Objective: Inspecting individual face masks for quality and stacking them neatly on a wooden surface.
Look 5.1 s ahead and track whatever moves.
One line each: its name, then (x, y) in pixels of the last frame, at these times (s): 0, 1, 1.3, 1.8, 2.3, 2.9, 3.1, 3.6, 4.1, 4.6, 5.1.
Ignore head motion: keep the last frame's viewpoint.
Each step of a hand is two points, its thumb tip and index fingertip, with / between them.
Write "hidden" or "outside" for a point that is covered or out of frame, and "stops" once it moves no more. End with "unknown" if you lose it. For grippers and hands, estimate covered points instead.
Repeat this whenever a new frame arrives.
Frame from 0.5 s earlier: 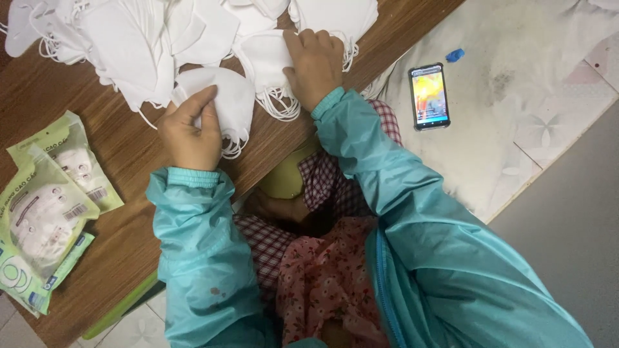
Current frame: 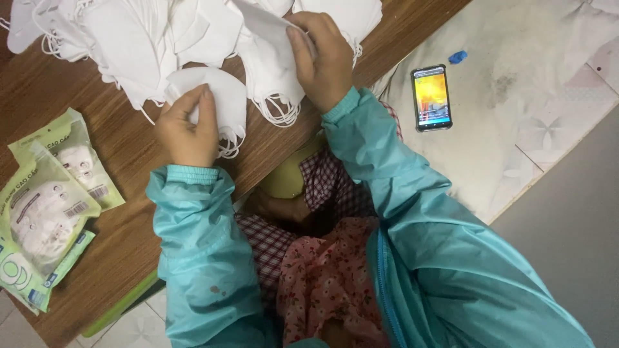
stack of white face masks: (213, 101) (209, 101) (213, 101) (216, 103) (214, 102) (227, 102) (231, 106) (237, 109) (219, 102) stops
white folded face mask: hidden (269, 63) (269, 63) (269, 63) (268, 63) (246, 104) (246, 107) (246, 110) (226, 104) stops
white folded face mask: hidden hidden hidden hidden hidden (279, 55) (279, 55) (279, 55) (270, 65) (259, 69) (291, 44)
left hand: (207, 93)/(207, 87) (197, 91)/(196, 118) (201, 92)/(199, 119) (205, 93)/(202, 118) (204, 93)/(203, 116) (208, 93)/(216, 97) (212, 94)/(222, 101) (222, 94)/(229, 93) (199, 91)/(203, 114) (200, 91)/(211, 104) (203, 92)/(211, 109)
right hand: (294, 30)/(289, 22) (283, 68)/(287, 39) (285, 77)/(292, 34) (285, 78)/(290, 35) (286, 62)/(283, 49) (263, 96)/(260, 90) (259, 100)/(257, 93) (249, 105)/(252, 102) (279, 84)/(287, 51) (277, 86)/(278, 59) (313, 41)/(317, 23)

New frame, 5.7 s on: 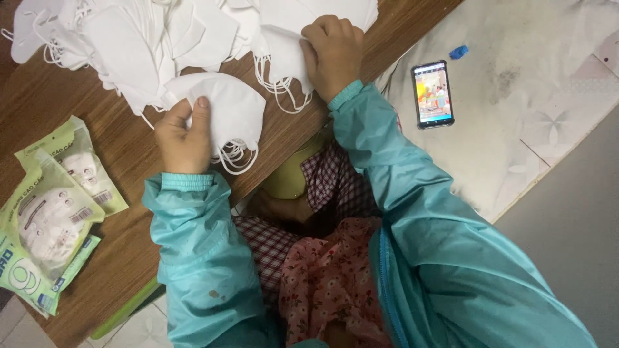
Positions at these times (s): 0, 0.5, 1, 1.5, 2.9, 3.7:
white folded face mask: (284, 50) (264, 88) (243, 114) (237, 110) hidden hidden
white folded face mask: hidden hidden (286, 33) (284, 30) (233, 102) (233, 102)
left hand: (202, 99)/(212, 110) (200, 98)/(209, 109) (215, 100)/(222, 98) (206, 97)/(200, 128) (199, 94)/(210, 95) (199, 94)/(208, 93)
right hand: (305, 41)/(306, 36) (279, 62)/(282, 61) (253, 94)/(255, 93) (301, 55)/(304, 18) (254, 101)/(248, 87) (297, 56)/(301, 11)

